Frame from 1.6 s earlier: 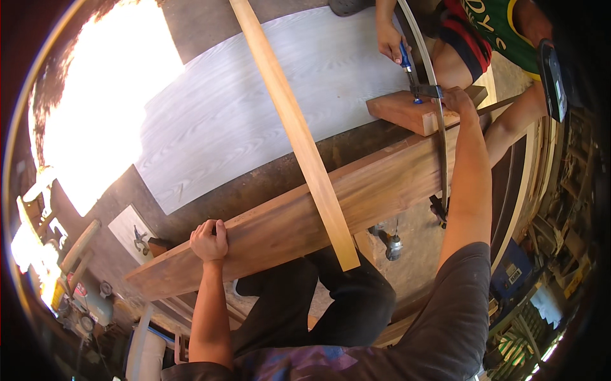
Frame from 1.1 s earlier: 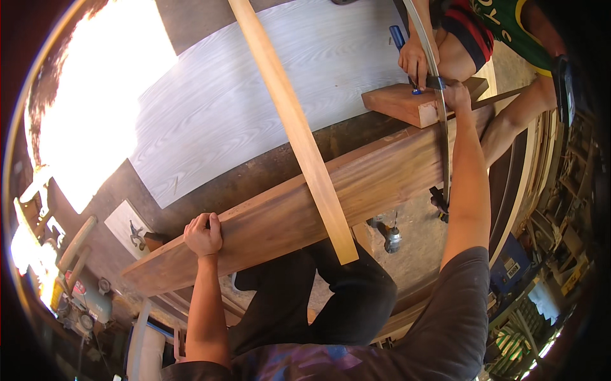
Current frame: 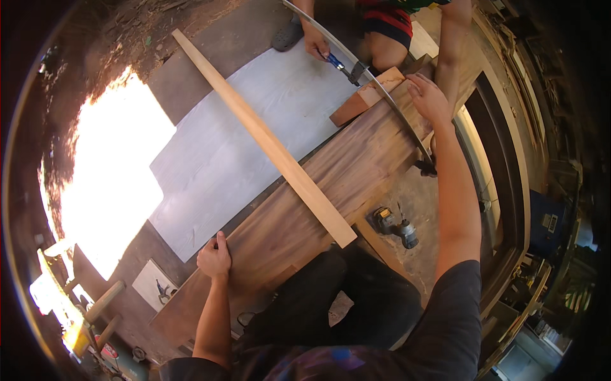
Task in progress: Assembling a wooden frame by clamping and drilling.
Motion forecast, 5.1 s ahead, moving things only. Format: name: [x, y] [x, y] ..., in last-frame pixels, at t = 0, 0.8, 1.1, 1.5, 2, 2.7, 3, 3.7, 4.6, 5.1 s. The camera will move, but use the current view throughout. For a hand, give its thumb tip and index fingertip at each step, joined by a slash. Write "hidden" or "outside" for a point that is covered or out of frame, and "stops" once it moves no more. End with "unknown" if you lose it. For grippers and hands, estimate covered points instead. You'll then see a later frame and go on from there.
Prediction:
light wooden strip: [261, 135] [261, 135] [261, 135] [261, 135] [259, 141] [202, 245] [194, 263] [193, 274] stops
gray and yellow cordless drill: [396, 228] [396, 228] [396, 228] [396, 228] [396, 228] [396, 228] [396, 228] [396, 226] [424, 310] [406, 306]
left hand: [219, 232]/[219, 244] [223, 231]/[217, 230] [225, 231]/[217, 226] [245, 243]/[228, 224] [245, 240]/[229, 223] [190, 239]/[179, 224] [202, 259]/[185, 244] [362, 265]/[363, 253] [414, 318]/[413, 304] [292, 192]/[274, 173]
right hand: [410, 83]/[410, 71] [454, 284]/[456, 277] [430, 294]/[433, 285] [387, 290]/[389, 284] [332, 239]/[351, 216] [256, 314]/[261, 295] [247, 334]/[249, 307] [400, 237]/[414, 221] [419, 319]/[425, 285] [421, 303]/[419, 286]

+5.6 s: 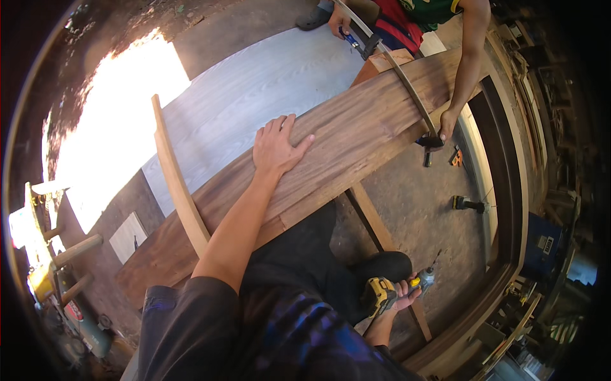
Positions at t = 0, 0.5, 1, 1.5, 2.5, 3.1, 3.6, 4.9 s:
gray and yellow cordless drill: [401, 291] [398, 288] [399, 288] [397, 291] [391, 288] [390, 298] [387, 297] [390, 287]
left hand: [310, 137]/[293, 116] [309, 137]/[292, 117] [307, 135]/[290, 116] [309, 135]/[291, 117] [309, 132]/[291, 112] [310, 131]/[290, 110] [311, 131]/[290, 108] [302, 127]/[282, 106]
right hand: [421, 292]/[415, 273] [419, 290]/[412, 269] [420, 292]/[416, 271] [417, 293]/[413, 274] [414, 296]/[412, 275] [410, 308]/[410, 286] [409, 308]/[410, 286] [411, 296]/[410, 275]

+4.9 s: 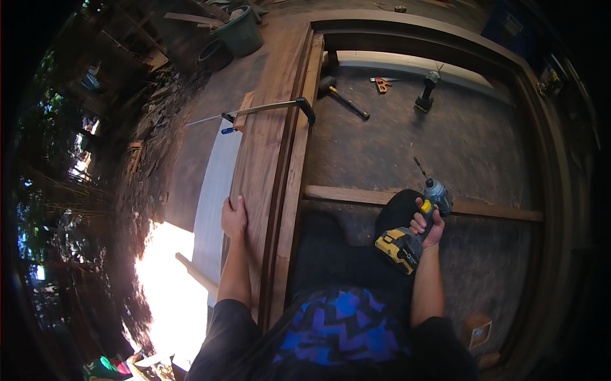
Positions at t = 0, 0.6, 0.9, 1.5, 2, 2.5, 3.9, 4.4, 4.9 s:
gray and yellow cordless drill: [418, 225] [417, 225] [412, 223] [418, 228] [419, 228] [361, 218] [347, 220] stops
right hand: [440, 211]/[417, 198] [439, 213]/[418, 199] [431, 209]/[411, 191] [439, 223]/[422, 197] [447, 210]/[422, 195] [366, 193]/[353, 198] [346, 200]/[339, 208] stops

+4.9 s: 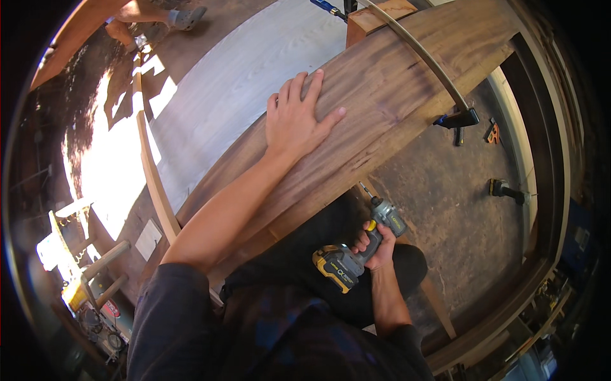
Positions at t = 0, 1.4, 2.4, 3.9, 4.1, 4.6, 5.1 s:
left hand: [341, 113]/[320, 73] [343, 129]/[342, 116] [345, 129]/[342, 105] stops
right hand: [381, 225]/[369, 227] [384, 226]/[370, 225] [386, 221]/[373, 223] [385, 224]/[372, 211] [382, 227]/[373, 211] [379, 227]/[372, 222] [378, 226]/[371, 223]

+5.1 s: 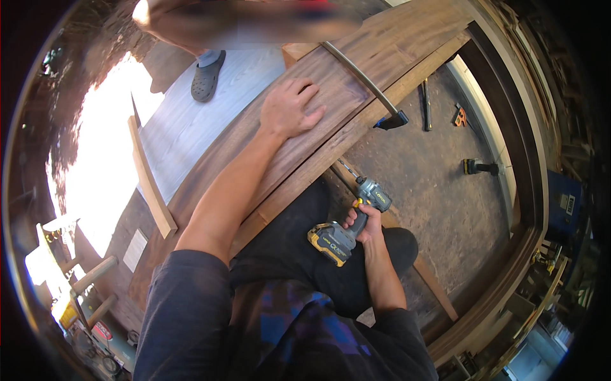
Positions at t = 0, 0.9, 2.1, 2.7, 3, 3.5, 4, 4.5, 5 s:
gray and yellow cordless drill: [355, 221] [357, 221] [357, 221] [356, 221] [358, 220] [359, 220] [361, 227] [410, 222] [371, 220]
right hand: [362, 203]/[354, 202] [364, 203]/[355, 199] [372, 200]/[356, 199] [368, 200]/[353, 202] [369, 199]/[356, 203] [370, 200]/[357, 203] [377, 205]/[358, 202] [411, 212]/[421, 196] [382, 204]/[374, 196]

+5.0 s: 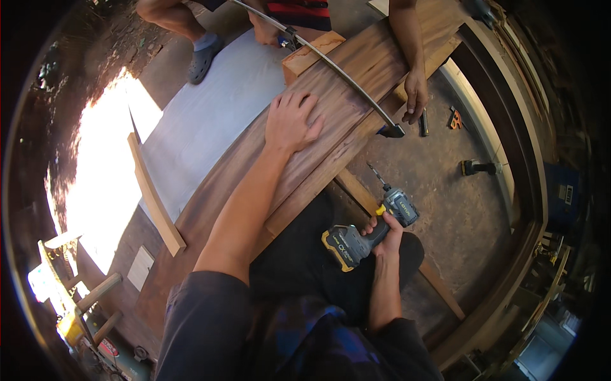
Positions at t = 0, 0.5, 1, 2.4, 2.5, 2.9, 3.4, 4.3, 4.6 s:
gray and yellow cordless drill: [376, 229] [365, 233] [364, 237] [362, 231] [362, 231] [362, 231] [360, 233] [354, 230] [353, 230]
left hand: [321, 117]/[316, 100] [319, 116]/[310, 94] [304, 105]/[285, 92] [288, 102]/[270, 118] [288, 102]/[270, 118] [289, 102]/[269, 116] [288, 101]/[266, 113] [277, 95]/[254, 104] [280, 97]/[257, 105]
right hand: [387, 213]/[379, 205] [372, 214]/[364, 207] [374, 218]/[360, 209] [371, 216]/[356, 205] [371, 216]/[356, 205] [371, 215]/[356, 204] [370, 217]/[356, 205] [363, 215]/[352, 204] [362, 215]/[350, 204]

